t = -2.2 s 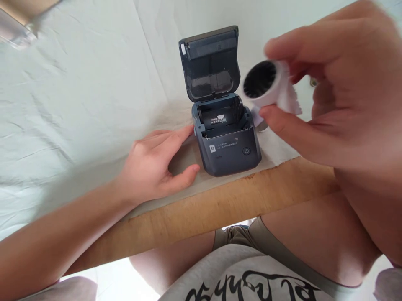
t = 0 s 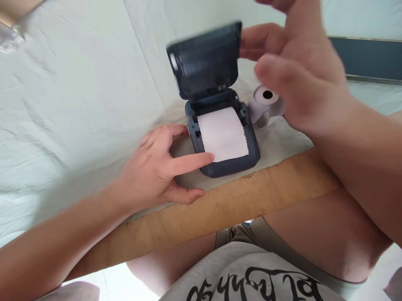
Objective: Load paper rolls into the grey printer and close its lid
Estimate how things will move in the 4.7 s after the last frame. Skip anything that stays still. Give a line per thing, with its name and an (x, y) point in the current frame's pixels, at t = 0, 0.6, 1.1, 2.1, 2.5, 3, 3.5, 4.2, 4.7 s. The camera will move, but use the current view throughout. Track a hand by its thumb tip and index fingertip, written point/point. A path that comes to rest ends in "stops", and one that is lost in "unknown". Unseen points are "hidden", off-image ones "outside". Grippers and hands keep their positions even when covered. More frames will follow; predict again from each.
grey label printer with hinged lid: hidden (222, 132) (221, 133) (219, 124) (222, 122) (236, 140) (240, 142) (239, 136) (243, 127)
white paper roll with wide black core: (222, 132) (226, 146) (226, 146) (226, 139) (228, 138) (246, 160) (249, 162) (251, 158) (249, 151)
white paper roll with narrow black core: (265, 103) (265, 103) (265, 103) (264, 100) (268, 95) (289, 76) (292, 79) stops
left hand: (202, 190)/(211, 156) (201, 180)/(206, 122) (198, 172)/(206, 126) (226, 187)/(198, 80) (235, 178)/(210, 85) (244, 205)/(230, 111) (251, 198)/(222, 104) (217, 196)/(205, 94) (238, 190)/(211, 88)

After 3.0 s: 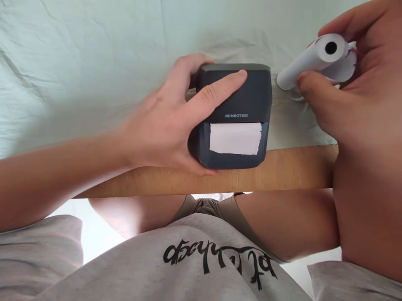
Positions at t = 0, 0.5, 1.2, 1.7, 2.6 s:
grey label printer with hinged lid: (234, 116) (236, 117) (238, 113) (246, 105) (244, 105)
white paper roll with wide black core: (235, 138) (237, 140) (241, 137) (242, 129) (244, 120)
left hand: (218, 178)/(240, 78) (226, 173)/(235, 65) (196, 164)/(220, 37) (217, 163)/(230, 37) (220, 168)/(223, 86)
right hand: (297, 75)/(298, 40) (276, 125)/(291, 71) (273, 124)/(239, 98) unknown

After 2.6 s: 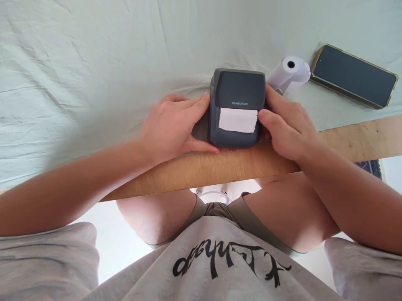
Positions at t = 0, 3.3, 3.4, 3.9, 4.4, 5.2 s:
white paper roll with wide black core: (238, 120) hidden hidden (321, 65) stops
white paper roll with narrow black core: (288, 74) hidden (256, 89) (244, 83) (238, 102) (233, 133)
left hand: (224, 162)/(218, 97) (207, 140)/(223, 89) (207, 138)/(223, 90) (208, 138)/(221, 93) (207, 159)/(234, 111) (210, 186)/(223, 146)

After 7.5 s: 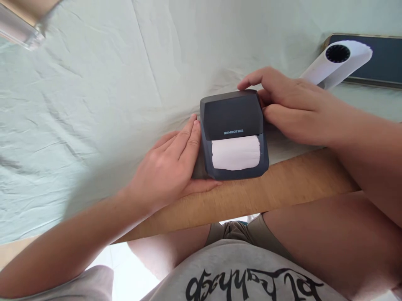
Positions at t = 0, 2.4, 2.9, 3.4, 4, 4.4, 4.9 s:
white paper roll with wide black core: (333, 64) (333, 64) (333, 64) (333, 64) (295, 86) (264, 105) (230, 102)
white paper roll with narrow black core: (236, 153) (356, 53) (303, 96) (284, 108) stops
left hand: (219, 190)/(212, 115) (209, 166)/(213, 111) (200, 169)/(209, 110) (197, 168)/(208, 110) (198, 168)/(209, 107) (197, 171)/(209, 107) (196, 173)/(208, 111)
right hand: (257, 109)/(231, 96) (308, 27)/(289, 51) (270, 108)/(270, 99) (322, 70)/(334, 13) unknown

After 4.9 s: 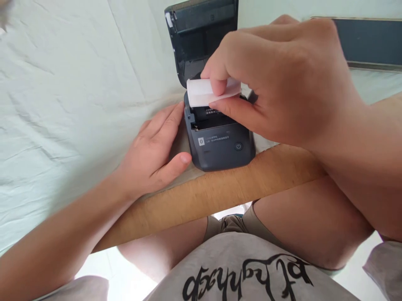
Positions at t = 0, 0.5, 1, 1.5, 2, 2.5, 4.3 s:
white paper roll with wide black core: (212, 91) (212, 107) (213, 118) (223, 127) (227, 139) stops
left hand: (183, 167)/(192, 103) (182, 166)/(190, 101) (193, 179)/(214, 128) (205, 197)/(210, 148) (198, 191)/(214, 148) (199, 189)/(207, 118) (201, 183)/(200, 109)
right hand: (213, 81)/(206, 78) (211, 82)/(228, 91) (217, 116)/(237, 124) (240, 73)/(217, 14) (295, 36)/(247, 98) (268, 96)/(219, 114) unknown

